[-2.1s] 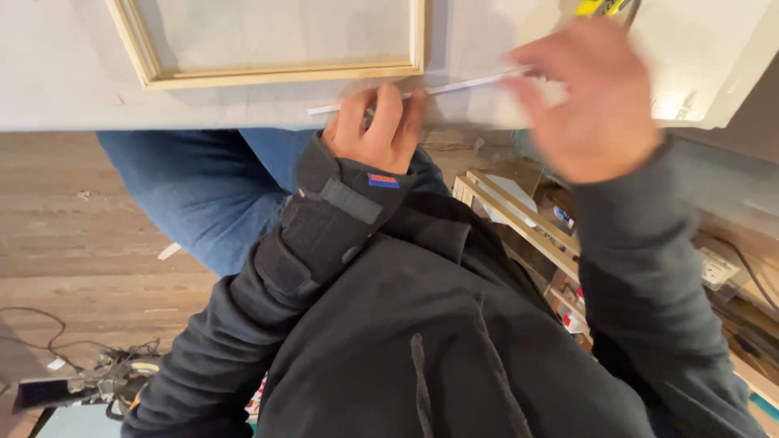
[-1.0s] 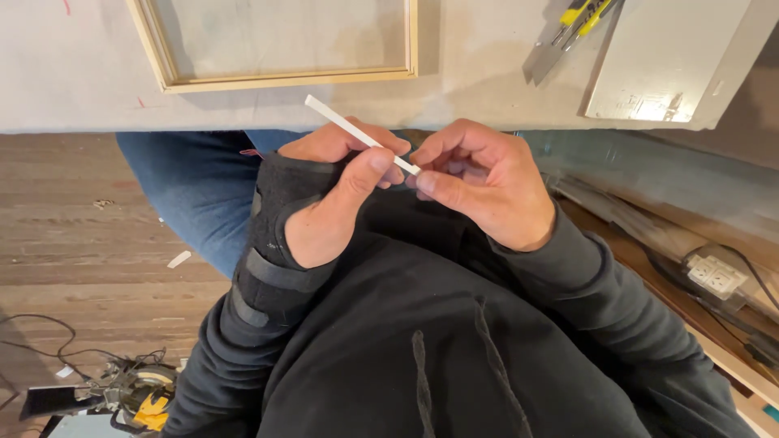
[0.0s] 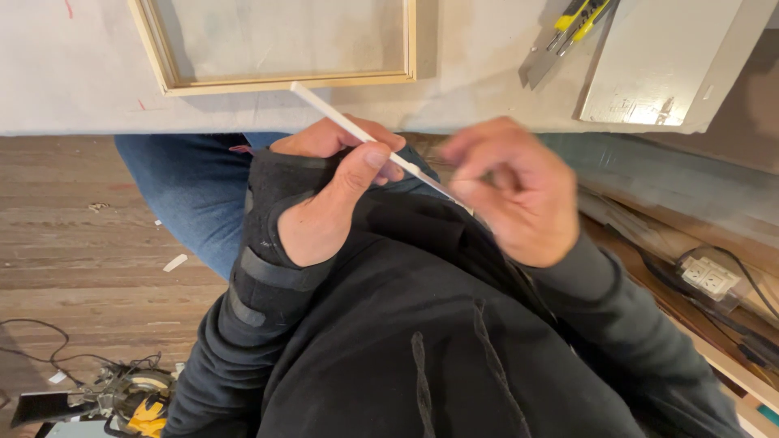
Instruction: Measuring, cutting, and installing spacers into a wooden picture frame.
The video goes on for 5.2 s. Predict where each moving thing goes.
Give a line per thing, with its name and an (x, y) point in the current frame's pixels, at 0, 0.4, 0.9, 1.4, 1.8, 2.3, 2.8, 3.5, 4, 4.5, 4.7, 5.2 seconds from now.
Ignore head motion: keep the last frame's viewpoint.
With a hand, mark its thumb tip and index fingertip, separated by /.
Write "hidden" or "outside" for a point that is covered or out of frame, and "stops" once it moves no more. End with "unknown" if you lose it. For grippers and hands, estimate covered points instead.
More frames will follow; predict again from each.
thin white spacer strip: (392, 156) (386, 134) (359, 124) (370, 111) (366, 107) (344, 102) (324, 106) (296, 85) (294, 87) (297, 81) (298, 80) (298, 90)
left hand: (376, 146)/(392, 142) (356, 122)/(377, 119) (312, 115)/(334, 103) (302, 111)/(320, 100) (288, 108)/(314, 103) (263, 105)/(297, 102) (237, 107)/(261, 100) (192, 116)/(157, 93) (206, 107)/(196, 87) (221, 97)/(232, 87) (211, 95)/(223, 83) (219, 92)/(234, 85)
right hand: (462, 188)/(470, 178) (533, 207)/(535, 191) (500, 150)/(496, 136) (484, 122)/(488, 96) (478, 101)/(475, 89) (478, 90)/(478, 82) (446, 99)/(449, 92) (420, 83)/(415, 74) (414, 81)/(409, 73) (408, 77)/(406, 67) (406, 98)/(404, 68) (409, 110)/(403, 70)

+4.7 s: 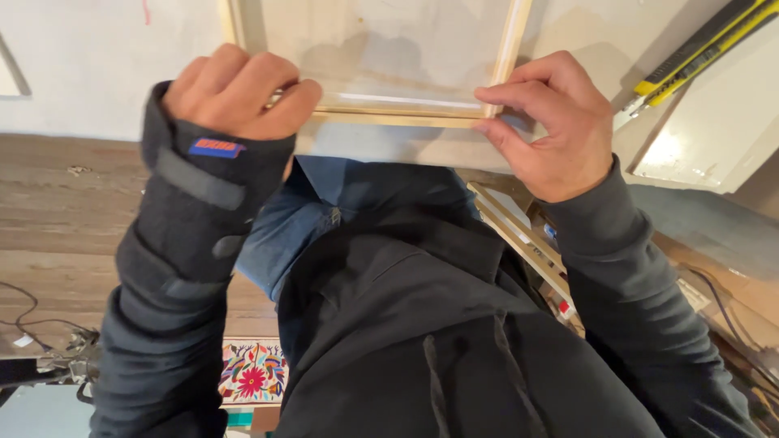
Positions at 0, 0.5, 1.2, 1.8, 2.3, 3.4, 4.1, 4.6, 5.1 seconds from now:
thin white spacer strip: (377, 99) (373, 107) (365, 110) (362, 111) (347, 109) (362, 111) (364, 108) (359, 106) (351, 109)
left hand: (286, 107)/(303, 97) (290, 101)/(308, 96) (300, 109)/(309, 105) (299, 115)/(298, 119) (233, 120)/(245, 87) (274, 128)/(232, 121) (331, 121)/(318, 122) (252, 119)/(240, 118) (253, 121)/(240, 113)
right hand: (480, 125)/(486, 96) (479, 137)/(485, 98) (474, 131)/(475, 110) (396, 134)/(402, 115) (392, 124)/(392, 113) (394, 130)/(392, 117) (396, 125)/(398, 113) (392, 127)/(397, 117) (377, 128)/(383, 120)

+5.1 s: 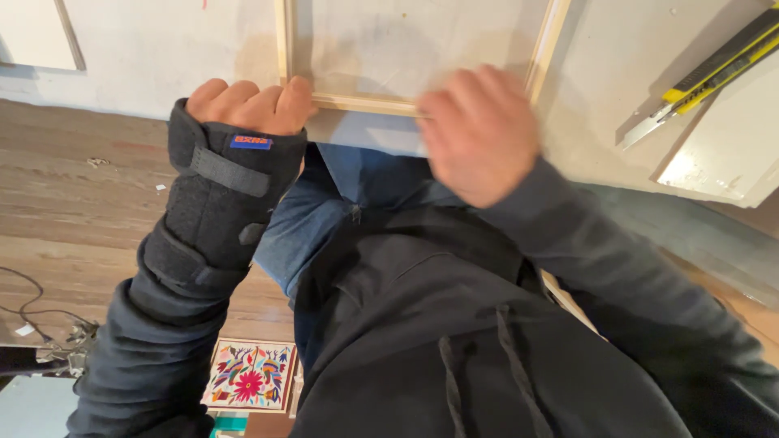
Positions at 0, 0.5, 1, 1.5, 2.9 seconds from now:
thin white spacer strip: (399, 101) (412, 98) (424, 106) (421, 140) (447, 123)
wooden picture frame: (414, 46) (414, 46) (438, 40) (444, 49) (492, 26)
left hand: (304, 105)/(295, 95) (303, 100)/(303, 97) (308, 81)/(295, 24) (289, 137)/(277, 62) (312, 124)/(305, 67)
right hand: (423, 121)/(432, 113) (451, 125)/(462, 111) (545, 121)/(563, 83) (555, 170)/(566, 117) (571, 144)/(605, 100)

